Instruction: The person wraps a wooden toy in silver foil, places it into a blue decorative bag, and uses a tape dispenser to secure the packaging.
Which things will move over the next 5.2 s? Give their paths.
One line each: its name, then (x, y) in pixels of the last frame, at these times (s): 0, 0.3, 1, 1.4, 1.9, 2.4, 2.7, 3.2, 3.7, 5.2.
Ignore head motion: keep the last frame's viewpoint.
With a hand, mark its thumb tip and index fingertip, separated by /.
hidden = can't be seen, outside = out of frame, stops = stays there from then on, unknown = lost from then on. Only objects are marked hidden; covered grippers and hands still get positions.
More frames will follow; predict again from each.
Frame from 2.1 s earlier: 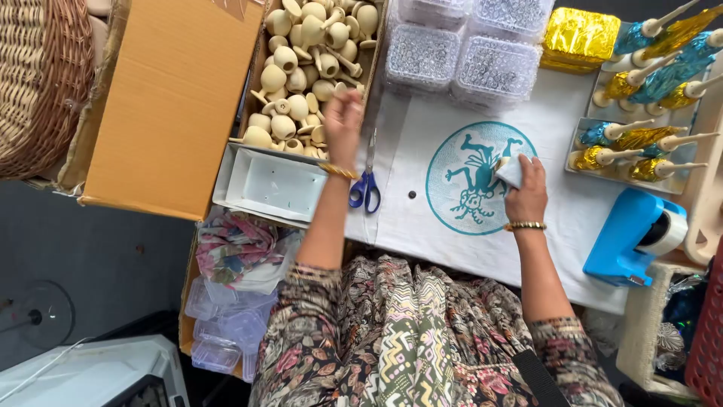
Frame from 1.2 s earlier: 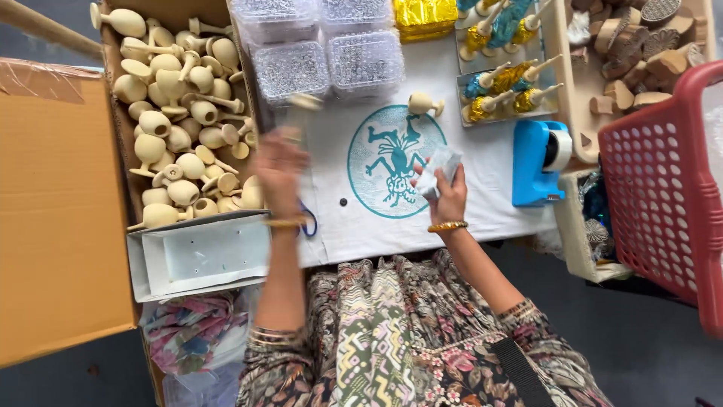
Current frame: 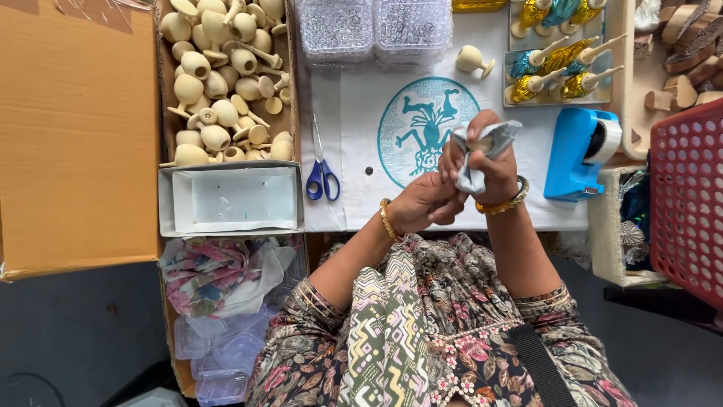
pale blue wiping cloth: (483, 149) (474, 139) (476, 140) (478, 145) (469, 154) (467, 161) (463, 153) (442, 153) (451, 191) (421, 164)
wooden toy lid with long stem: (480, 145) (480, 129) (477, 128) hidden hidden hidden hidden (446, 127) hidden hidden
left hand: (454, 171)/(459, 186) (445, 160)/(436, 157) (446, 169)/(448, 186) (453, 164)/(445, 164) (439, 169)/(434, 170) (434, 167)/(433, 171) (438, 170)/(433, 172) (427, 162)/(430, 147) (440, 191)/(443, 178) (414, 146)/(408, 150)
right hand: (479, 158)/(474, 138) (468, 123)/(478, 112) (472, 136)/(476, 114) (492, 118)/(484, 126) (472, 132)/(464, 137) (486, 126)/(470, 141) (466, 135)/(462, 131) (444, 142)/(419, 138) (432, 191)/(427, 197) (421, 169)/(419, 161)

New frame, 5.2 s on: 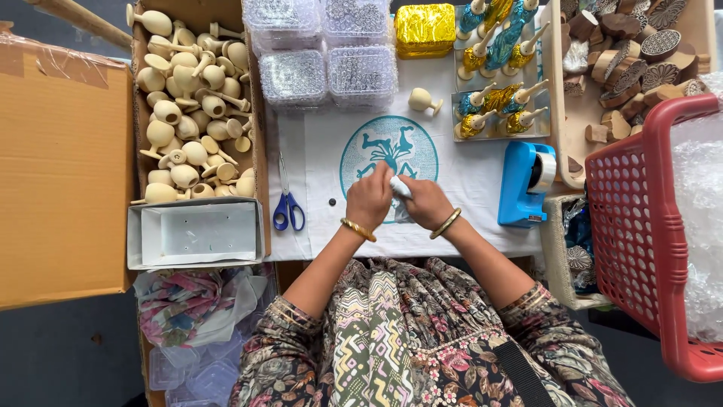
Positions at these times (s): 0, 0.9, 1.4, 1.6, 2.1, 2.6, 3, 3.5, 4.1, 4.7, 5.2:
pale blue wiping cloth: (400, 189) (398, 165) (388, 186) (392, 197) (392, 209) (407, 216) (391, 209) (416, 164) (393, 186) (371, 197) (375, 203)
wooden toy lid with long stem: hidden hidden hidden hidden hidden hidden hidden (385, 180) (387, 172) (377, 181) (368, 188)
left hand: (391, 172)/(386, 176) (383, 159)/(381, 172) (377, 163)/(381, 173) (382, 173)/(384, 169) (389, 176)/(385, 176) (396, 186)/(388, 190) (380, 178)/(377, 192) (378, 173)/(382, 189) (392, 175)/(386, 172) (370, 174)/(368, 179) (360, 178)/(363, 179)
right hand: (400, 194)/(398, 186) (410, 162)/(413, 158) (397, 191)/(389, 171) (394, 195)/(397, 184) (389, 198)/(387, 198) (401, 198)/(390, 206) (391, 202)/(400, 198) (428, 166)/(419, 170) (395, 188)/(390, 180) (376, 203)/(376, 188) (385, 196)/(379, 205)

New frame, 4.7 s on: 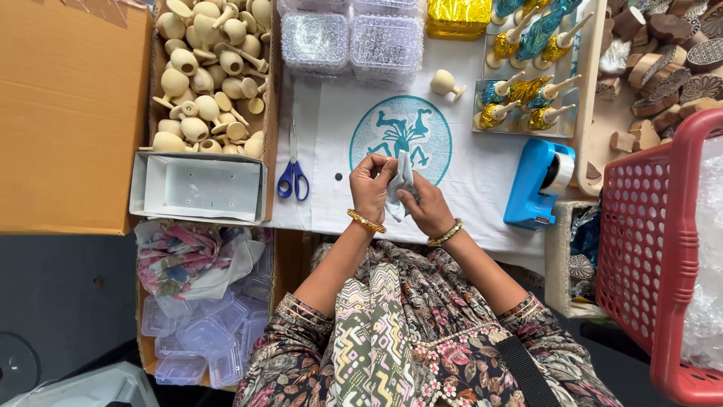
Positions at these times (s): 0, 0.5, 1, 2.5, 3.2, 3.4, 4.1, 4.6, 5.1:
pale blue wiping cloth: (400, 185) (407, 189) (405, 186) (463, 185) stops
goblet-shaped wooden toy body: (445, 83) (445, 83) (445, 83) (448, 88) (423, 141) (416, 155) (419, 148) stops
wooden toy lid with long stem: (402, 168) (393, 175) (391, 167) (383, 153) (387, 156) (390, 154) (401, 149) stops
left hand: (395, 161)/(393, 165) (385, 164)/(388, 165) (387, 163)/(394, 163) (386, 150)/(386, 147) (386, 156)/(390, 148) (389, 156)/(393, 147) (369, 161)/(363, 157) (394, 161)/(394, 162) (439, 172)/(432, 172)
right hand: (398, 192)/(399, 176) (408, 185)/(400, 193) (405, 189)/(397, 190) (442, 126)/(446, 92) (417, 148)/(424, 124) (416, 155)/(421, 138) (453, 171)/(452, 142) (486, 205)/(495, 182) (555, 235)/(568, 238)

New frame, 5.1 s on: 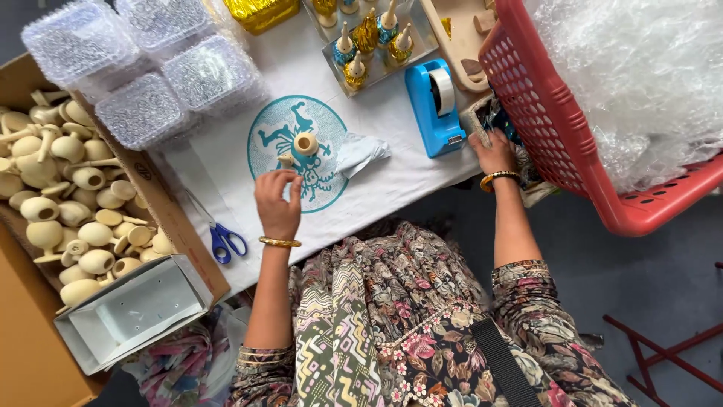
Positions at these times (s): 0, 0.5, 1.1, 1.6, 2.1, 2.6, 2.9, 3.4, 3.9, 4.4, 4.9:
goblet-shaped wooden toy body: (305, 144) (305, 144) (305, 144) (305, 144) (314, 140) (323, 137) (319, 177) (315, 185) stops
wooden toy lid with long stem: (286, 161) (286, 161) (286, 161) (286, 161) (286, 161) (286, 161) (286, 161) (286, 164) (286, 185) (297, 185) (298, 184)
silver and blue foil sheet: hidden (491, 119) (499, 125) (341, 186) (289, 200) (297, 216) (283, 208) (271, 214) stops
left hand: (302, 177)/(297, 180) (323, 186)/(321, 185) (356, 204)/(355, 198) (320, 179)/(335, 186) (306, 212)/(300, 205) (303, 221)/(304, 226) (285, 207)/(282, 210) (287, 172)/(278, 160) (277, 186)/(273, 179) (294, 191)/(289, 186) (295, 188)/(292, 184)
right hand: (469, 137)/(485, 129) (483, 141)/(486, 131) (491, 146)/(521, 125) (373, 176)/(373, 162) (358, 168)/(360, 153) (305, 154)/(306, 129) (304, 197)/(303, 170) (303, 200)/(296, 179) stops

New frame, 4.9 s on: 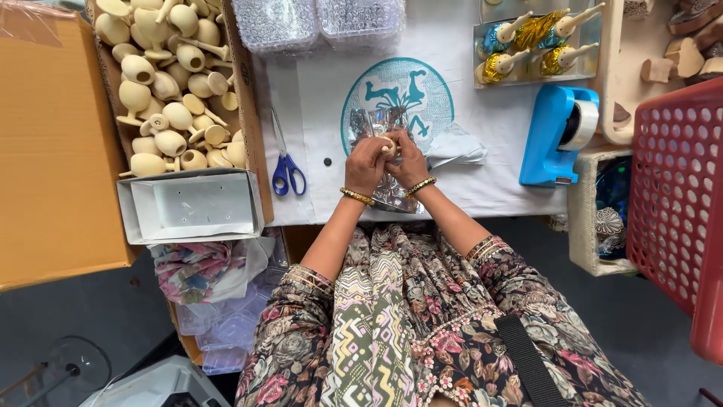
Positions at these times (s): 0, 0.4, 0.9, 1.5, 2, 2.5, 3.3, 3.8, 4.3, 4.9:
goblet-shaped wooden toy body: (391, 149) (381, 147) (384, 149) (394, 147) (392, 146) (393, 148) (393, 141) (395, 143) (398, 142) (407, 146)
wooden toy lid with long stem: (385, 146) (355, 134) (360, 132) (371, 139) (369, 142) (369, 141) (368, 134) (369, 133) (374, 131) (384, 138)
silver and blue foil sheet: (385, 167) (385, 167) (385, 167) (382, 134) (380, 129) (385, 131) (384, 127) (394, 127) (390, 123) (391, 122)
left hand: (388, 149)/(388, 144) (366, 135)/(366, 132) (369, 133)/(371, 135) (372, 155)/(383, 121) (352, 167)/(344, 149) (370, 163)/(360, 170) (370, 161)/(376, 147) (366, 173)/(374, 147) stops
right hand: (381, 159)/(386, 136) (376, 162)/(382, 133) (379, 159)/(384, 140) (391, 163)/(394, 133) (393, 163)/(394, 135) (391, 164)/(394, 135) (425, 173)/(406, 135) (416, 155)/(403, 135) (396, 151)/(400, 130) (407, 156)/(409, 136)

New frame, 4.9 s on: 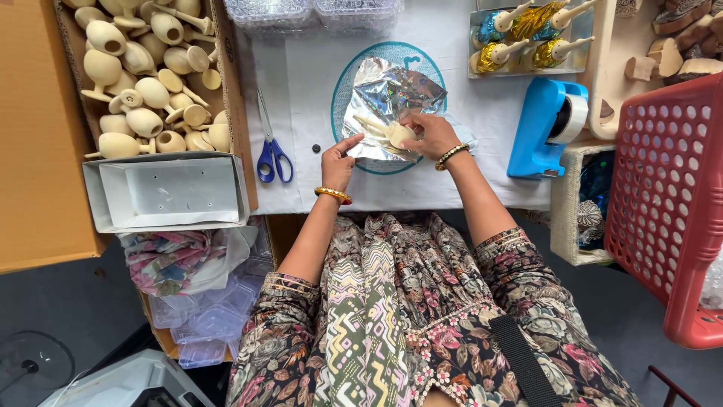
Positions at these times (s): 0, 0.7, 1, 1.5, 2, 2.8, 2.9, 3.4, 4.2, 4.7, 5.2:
silver and blue foil sheet: (391, 110) (398, 100) (406, 104) (406, 100) (403, 98) (383, 102) (382, 103) (379, 105) (375, 106) (392, 114) (398, 124)
left hand: (354, 164)/(362, 134) (370, 137)/(391, 123) (390, 126)/(394, 124) (400, 119)/(410, 110) (402, 138)/(420, 131) (401, 133)/(414, 124) (402, 133)/(412, 125) (405, 131)/(416, 108) (403, 132)/(404, 127) stops
right hand: (401, 145)/(402, 125) (409, 139)/(405, 125) (403, 160)/(416, 122) (417, 126)/(427, 124) (427, 124)/(430, 111) (414, 108)/(417, 105) (415, 110)/(418, 108) (420, 117)/(418, 118) (415, 132)/(415, 134) (414, 139)/(420, 114) (407, 144)/(410, 123)

